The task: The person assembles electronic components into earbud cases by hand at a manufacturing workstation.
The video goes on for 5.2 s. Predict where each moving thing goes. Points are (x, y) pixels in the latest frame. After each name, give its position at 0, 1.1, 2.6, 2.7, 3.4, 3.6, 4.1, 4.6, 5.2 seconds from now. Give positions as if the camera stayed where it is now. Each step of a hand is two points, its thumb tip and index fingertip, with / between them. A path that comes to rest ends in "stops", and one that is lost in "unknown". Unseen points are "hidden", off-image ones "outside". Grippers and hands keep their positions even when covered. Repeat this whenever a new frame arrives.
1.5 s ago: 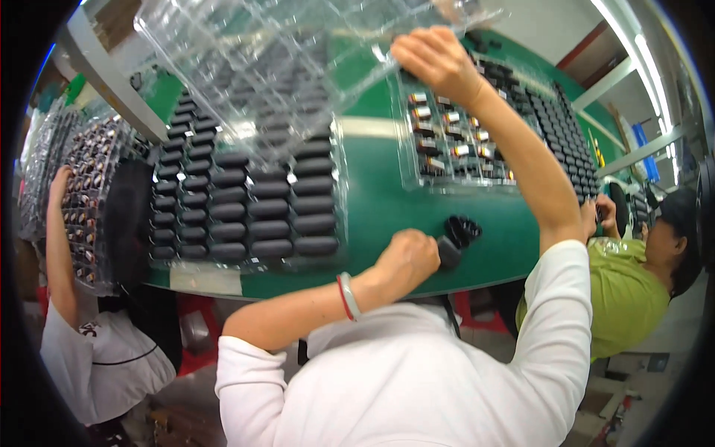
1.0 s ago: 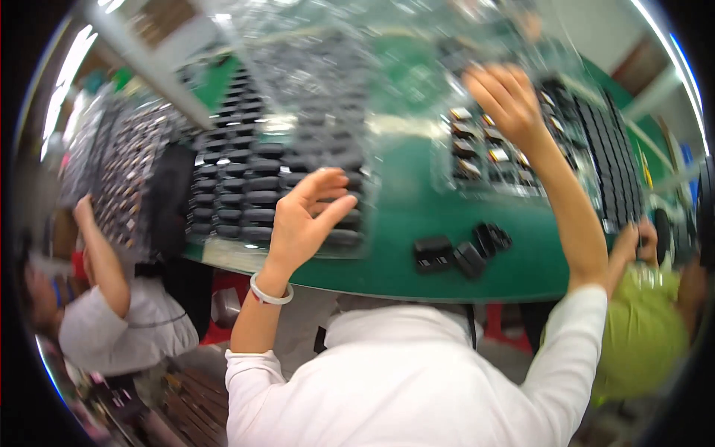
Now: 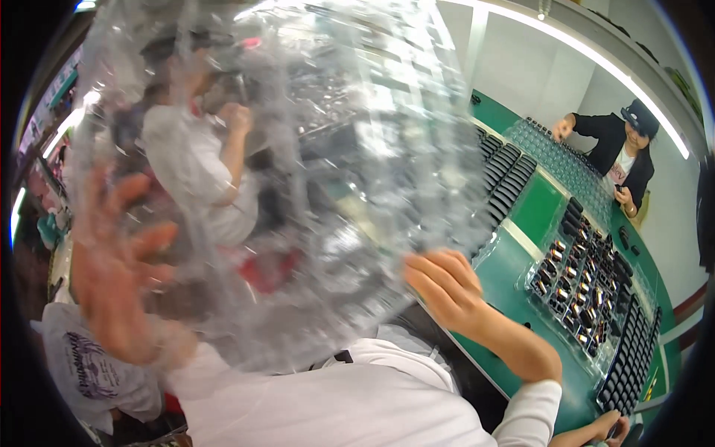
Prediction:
clear plastic tray: (279, 179) (344, 23) (347, 39) (349, 36) hidden hidden hidden hidden hidden
black earbud case shell: (522, 341) (522, 341) (522, 341) (522, 341) (522, 341) (522, 341) (522, 341) (534, 334) (501, 314)
black earbud case lid: (533, 346) (533, 346) (533, 346) (533, 346) (533, 346) (533, 346) (533, 346) (544, 353) (538, 328)
left hand: (113, 252)/(103, 173) (313, 20)/(309, 20) (299, 22)/(305, 22) (314, 26)/(320, 26) (491, 316)/(501, 302) (505, 323)/(511, 312) (513, 339)/(524, 330) (520, 331)/(533, 326) (512, 306)/(500, 315)
right hand: (413, 279)/(412, 270) (396, 103)/(392, 75) (452, 129)/(452, 120) (469, 145)/(471, 136) (511, 378)/(529, 366) (513, 376)/(530, 369) (510, 370)/(538, 350) (535, 364)/(554, 353) (538, 341)/(544, 323)

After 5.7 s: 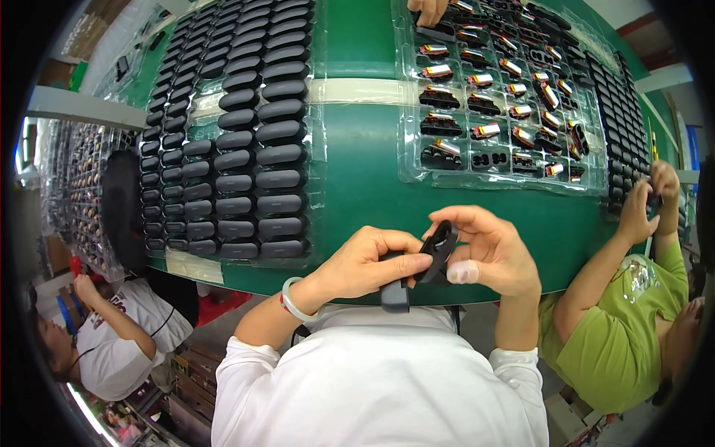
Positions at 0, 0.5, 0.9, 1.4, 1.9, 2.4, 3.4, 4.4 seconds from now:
black earbud case shell: (394, 288) (400, 243) (425, 237) (417, 242) (415, 247) (416, 249) (418, 262) (408, 262)
black earbud case lid: (437, 250) (468, 229) (467, 248) (450, 246) (442, 246) (440, 247) (444, 251) (407, 234)
left hand: (427, 268)/(427, 276) (418, 245)/(421, 226) (403, 225)/(421, 202) (424, 259)/(422, 210) (421, 263)/(420, 218) (417, 262)/(418, 223) (411, 268)/(420, 234) (361, 259)/(435, 208)
right hand: (445, 277)/(434, 235) (488, 237)/(454, 209) (481, 261)/(451, 217) (462, 256)/(447, 215) (448, 255)/(439, 216) (447, 252)/(439, 215) (466, 235)/(446, 213) (452, 299)/(450, 291)

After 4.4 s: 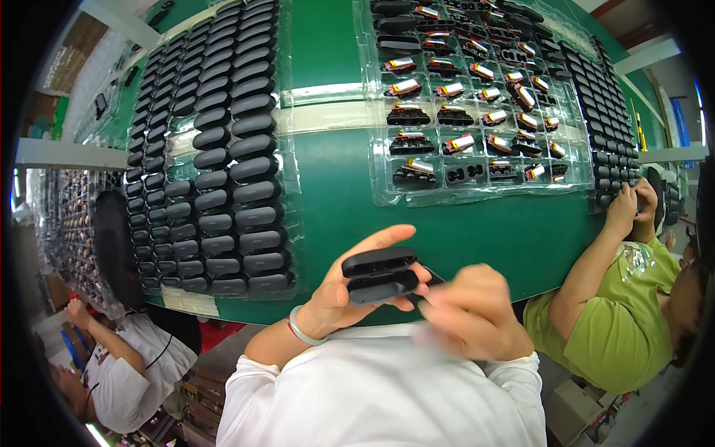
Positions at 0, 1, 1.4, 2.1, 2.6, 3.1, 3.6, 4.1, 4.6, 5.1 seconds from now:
black earbud case shell: (382, 288) (359, 244) (367, 237) (368, 234) (373, 247) (395, 237) (402, 235) (407, 220) (399, 227) (375, 256)
black earbud case lid: (379, 261) (345, 220) (355, 216) (357, 213) (364, 224) (388, 212) (394, 212) (398, 203) (391, 206) (364, 228)
black insert with battery: (414, 174) (414, 174) (414, 174) (413, 179) (435, 225) (437, 228) (431, 227) (438, 229) (443, 233) (463, 239)
left hand: (332, 294)/(407, 229) (313, 249)/(367, 196) (332, 237)/(374, 202) (336, 234)/(373, 199) (342, 251)/(380, 205) (382, 241)/(394, 195) (387, 239)/(401, 195) (388, 225)/(409, 187) (380, 229)/(406, 197) (327, 277)/(393, 187)
right hand: (427, 321)/(422, 316) (427, 184)/(432, 168) (423, 188)/(428, 175) (423, 189)/(427, 172) (441, 239)/(450, 219) (425, 244)/(437, 218) (426, 238)/(431, 225) (439, 230)/(441, 214) (446, 235)/(451, 217) (499, 228)/(451, 207)

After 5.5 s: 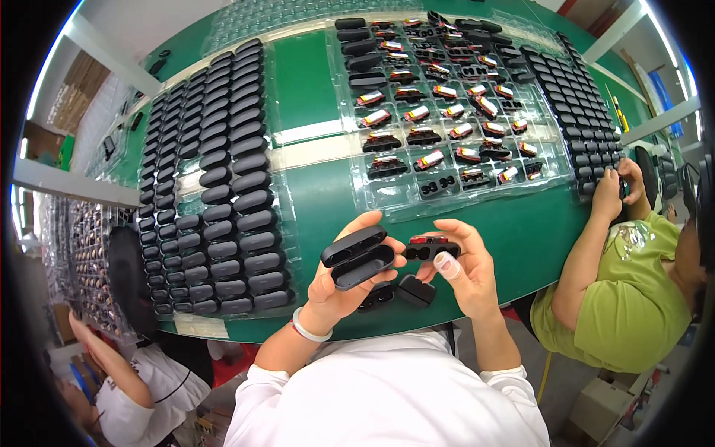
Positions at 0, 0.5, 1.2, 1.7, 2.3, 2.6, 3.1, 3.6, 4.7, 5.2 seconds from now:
black earbud case shell: (363, 267) (370, 256) (374, 257) (398, 272) (404, 286) (405, 283) (403, 289) (401, 295) (406, 283) (401, 290)
black earbud case lid: (354, 245) (360, 234) (364, 238) (392, 258) (398, 268) (403, 267) (406, 273) (408, 279) (407, 263) (402, 272)
black insert with battery: (431, 247) (444, 239) (447, 238) (436, 285) (412, 285) (412, 286) (410, 293) (411, 302) (405, 281) (400, 290)
left hand: (316, 281)/(376, 214) (333, 263)/(380, 212) (342, 267)/(384, 213) (384, 299)/(400, 215) (385, 309)/(405, 218) (390, 310)/(409, 219) unknown
right hand: (440, 257)/(435, 224) (447, 245)/(451, 234) (453, 255)/(445, 243) (438, 294)/(440, 289) (435, 303)/(414, 290) (432, 301)/(411, 288) (431, 307)/(413, 292) (433, 310)/(413, 297) (428, 299)/(411, 279) (424, 309)/(403, 288)

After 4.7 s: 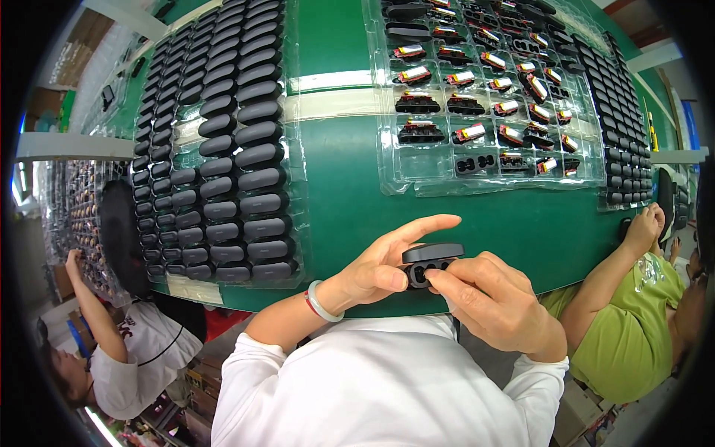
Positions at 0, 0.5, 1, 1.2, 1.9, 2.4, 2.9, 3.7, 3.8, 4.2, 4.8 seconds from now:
black earbud case shell: (429, 275) (424, 283) (421, 299) (421, 301) (429, 286) (416, 299) (443, 260) (440, 277) (440, 277) (434, 298) (434, 254)
black earbud case lid: (433, 253) (428, 263) (428, 280) (430, 285) (434, 268) (422, 283) (447, 243) (437, 304) (437, 304) (434, 318) (437, 226)
black insert with battery: (429, 274) (423, 284) (422, 303) (422, 305) (429, 288) (411, 304) hidden hidden hidden hidden (435, 250)
left hand: (407, 283)/(450, 222) (396, 298)/(452, 221) (390, 316)/(458, 231) (390, 321)/(459, 239) (403, 301)/(459, 228) (385, 317)/(456, 230) (427, 272)/(446, 236) (402, 272)/(431, 247) (403, 273)/(433, 248) (393, 280)/(427, 261) (422, 269)/(425, 242)
right hand: (451, 297)/(439, 276) (445, 308)/(429, 287) (442, 323)/(427, 305) (447, 325)/(432, 305) (448, 306)/(434, 288) (429, 321)/(418, 302) (452, 277)/(440, 261) (440, 280)/(458, 250) (440, 281)/(457, 253) (434, 291)/(447, 267) (460, 252)/(437, 230)

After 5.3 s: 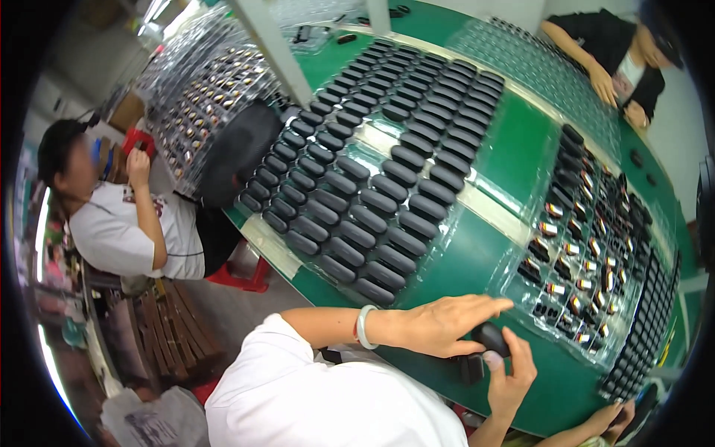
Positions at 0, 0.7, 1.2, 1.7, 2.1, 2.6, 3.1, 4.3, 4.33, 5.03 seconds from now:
black earbud case shell: (490, 341) (350, 145) hidden hidden hidden hidden hidden hidden hidden hidden
black earbud case lid: (494, 335) (352, 141) hidden hidden hidden hidden hidden hidden hidden hidden
black earbud case with hinged lid: hidden (444, 346) (444, 346) (444, 344) (442, 344) (444, 345) (445, 336) (479, 349) (479, 349) (489, 354)
black insert with battery: (545, 313) (545, 313) (545, 313) (545, 313) (541, 300) (543, 336) (505, 329) (506, 350) (507, 350) (495, 357)
left hand: (483, 349)/(504, 323) (339, 151)/(357, 139) (441, 352)/(459, 329) (440, 344)/(456, 333) (438, 346)/(459, 337) (440, 342)/(458, 335) (442, 327)/(454, 323) (461, 360)/(472, 336) (461, 360)/(472, 335) (467, 366)/(479, 336)
right hand: (485, 354)/(507, 332) (502, 360)/(510, 345) (504, 368)/(514, 354) (547, 329)/(552, 321) (545, 317)/(546, 304) (555, 340)/(545, 331) (507, 356)/(519, 346) (512, 355)/(515, 348) (509, 357)/(513, 350) (487, 373)/(492, 361)

